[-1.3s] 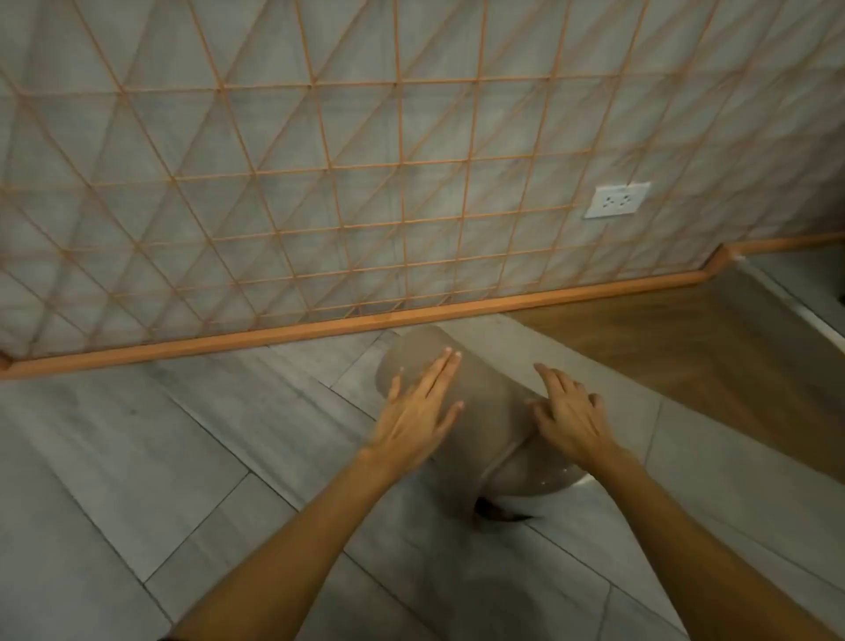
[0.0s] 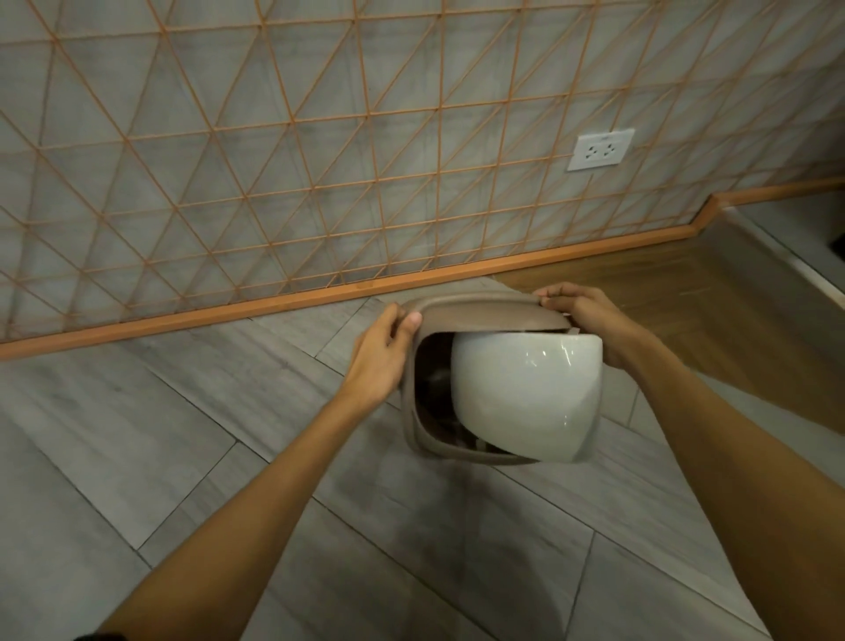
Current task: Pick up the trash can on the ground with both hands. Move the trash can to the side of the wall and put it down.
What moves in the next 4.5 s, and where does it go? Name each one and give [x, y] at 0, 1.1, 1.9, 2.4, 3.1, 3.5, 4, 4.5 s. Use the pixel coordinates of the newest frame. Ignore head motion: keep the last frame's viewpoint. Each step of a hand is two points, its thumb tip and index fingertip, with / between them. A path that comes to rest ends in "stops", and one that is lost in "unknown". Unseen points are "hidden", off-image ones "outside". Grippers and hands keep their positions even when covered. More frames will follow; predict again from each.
brown trash can with white swing lid: [488, 381] [457, 348] [467, 354] [453, 351] [433, 298] [421, 279] [421, 268] [419, 260]
left hand: [417, 311]/[414, 331] [367, 330]/[360, 309] [401, 324]/[400, 317] [442, 401]/[382, 349] [424, 327]/[373, 286] [411, 294]/[368, 263] [409, 283]/[368, 251] [404, 272]/[357, 241]
right hand: [543, 304]/[533, 300] [547, 304]/[525, 297] [550, 360]/[537, 333] [516, 343]/[515, 326] [474, 321]/[482, 273] [458, 283]/[469, 241] [458, 275]/[469, 234] [455, 262]/[475, 235]

